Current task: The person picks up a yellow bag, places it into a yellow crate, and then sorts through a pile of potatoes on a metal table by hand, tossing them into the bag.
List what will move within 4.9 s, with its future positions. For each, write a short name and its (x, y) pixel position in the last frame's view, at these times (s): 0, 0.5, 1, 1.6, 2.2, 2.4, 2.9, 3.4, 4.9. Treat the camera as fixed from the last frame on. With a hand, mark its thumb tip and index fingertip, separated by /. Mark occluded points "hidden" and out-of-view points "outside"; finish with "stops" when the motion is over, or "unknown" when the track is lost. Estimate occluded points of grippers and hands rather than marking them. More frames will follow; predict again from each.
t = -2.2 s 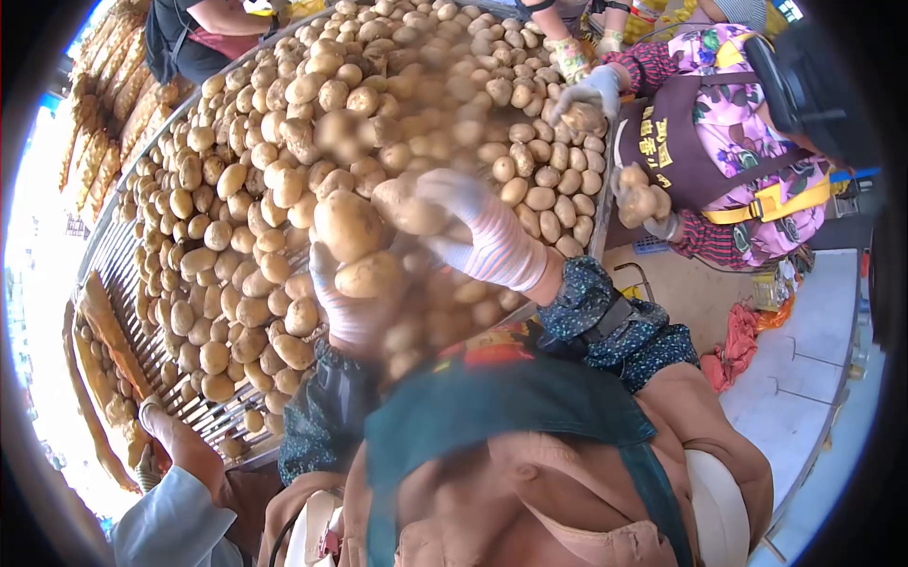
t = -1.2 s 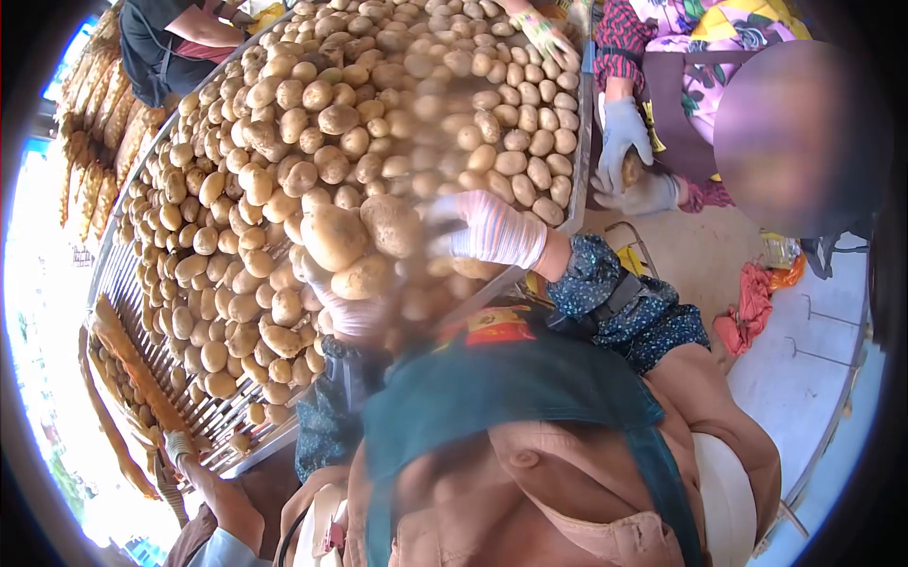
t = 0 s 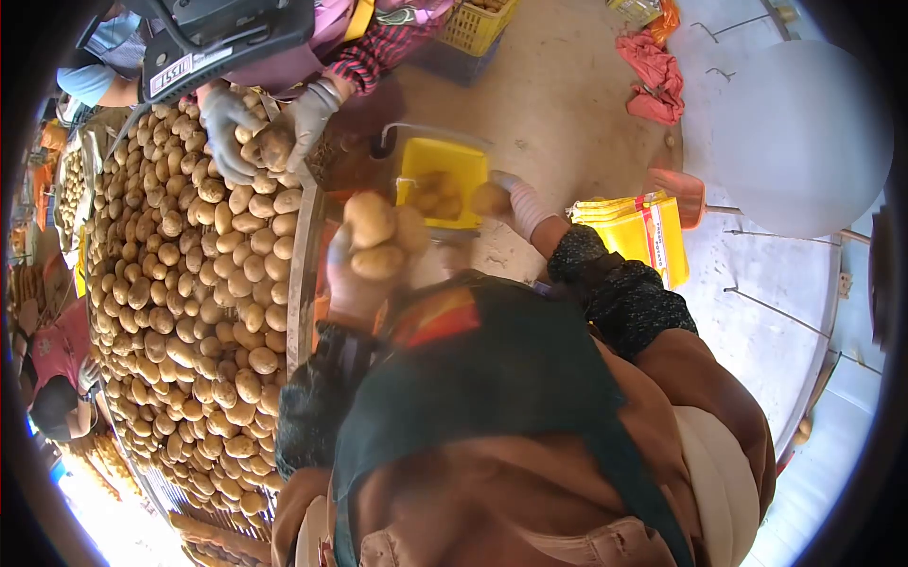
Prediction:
round tan potato: (490, 200) (433, 216) hidden hidden hidden hidden hidden hidden hidden
pale oval potato: hidden hidden (241, 413) (235, 445) hidden hidden hidden hidden hidden
pale round potato: hidden hidden hidden hidden (209, 332) (186, 319) hidden hidden hidden
left hand: (338, 224)/(387, 212) (297, 285)/(299, 273) (250, 419)/(234, 420) (235, 450)/(232, 441) (247, 428)/(249, 423) (251, 416)/(233, 415) (230, 431)/(220, 423) (233, 443)/(226, 428) (310, 337)/(307, 303)
right hand: (492, 175)/(488, 177) (427, 215)/(423, 214) (249, 328)/(245, 321) (221, 349)/(206, 335) (221, 341)/(203, 328) (184, 324)/(184, 314) (261, 354)/(251, 349) (243, 358)/(241, 352) (346, 285)/(328, 297)

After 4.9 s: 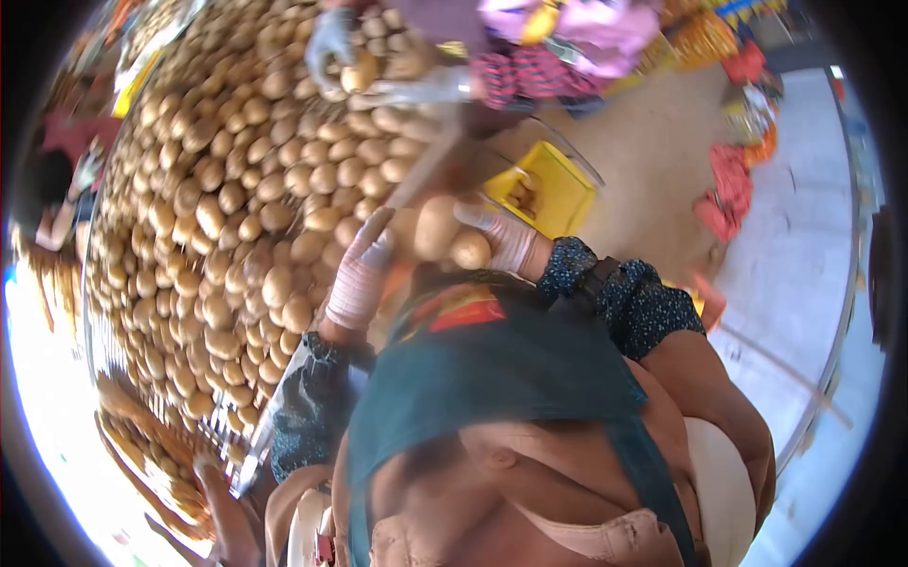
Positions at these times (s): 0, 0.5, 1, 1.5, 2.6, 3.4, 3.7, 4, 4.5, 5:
pair of tan potatoes: (450, 235) (579, 229) (503, 218) hidden hidden hidden hidden hidden hidden hidden
small blemished potato: hidden hidden hidden hidden (238, 246) (631, 322) hidden hidden hidden hidden
large dark potato: hidden hidden hidden (252, 269) (273, 214) (641, 392) hidden hidden hidden hidden
smooth oval yellow potato: hidden hidden hidden hidden hidden hidden hidden hidden (261, 297) (222, 306)
left hand: (392, 237)/(396, 211) (466, 240)/(464, 221) (270, 308)/(260, 300) (262, 311)/(237, 297) (248, 264)/(236, 231) (631, 333)/(631, 326) (651, 399)/(654, 388) (596, 301)/(593, 293) (310, 281)/(298, 268) (224, 307)/(225, 291)
right hand: (459, 203)/(423, 214) (567, 245)/(577, 211) (498, 195)/(489, 196) (273, 255)/(268, 237) (296, 237)/(281, 178) (633, 396)/(638, 384) (596, 451)/(592, 450) (563, 422)/(570, 416) (505, 265)/(502, 250) (306, 256)/(284, 243)

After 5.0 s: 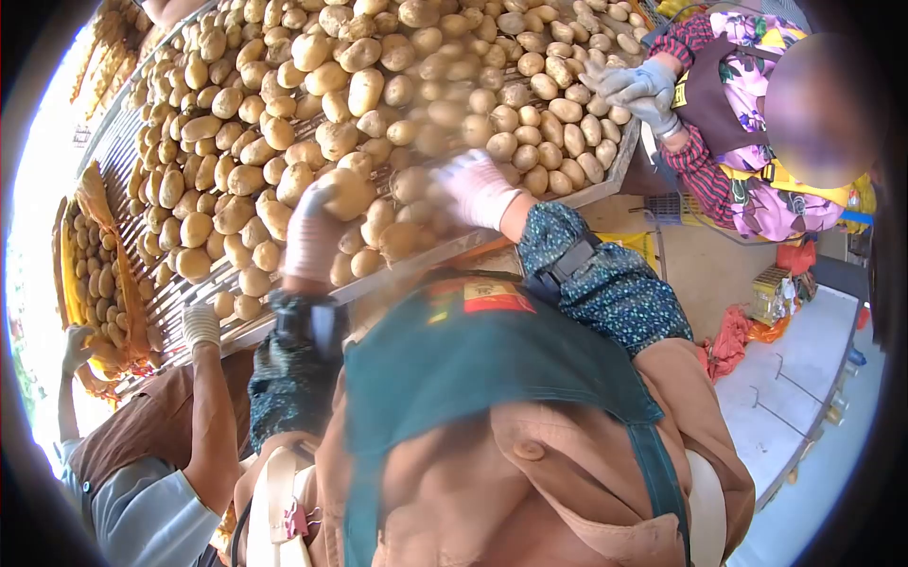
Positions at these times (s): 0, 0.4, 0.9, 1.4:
smooth oval yellow potato: (346, 193) (319, 219) (331, 236) hidden
oval tan potato: hidden hidden (409, 183) (411, 156)
left hand: (348, 196)/(347, 177) (288, 202)/(319, 184) (316, 208)/(338, 207) (401, 253)/(383, 217)
right hand: (453, 204)/(437, 176) (453, 158)/(437, 134) (440, 190)/(429, 174) (413, 177)/(401, 147)

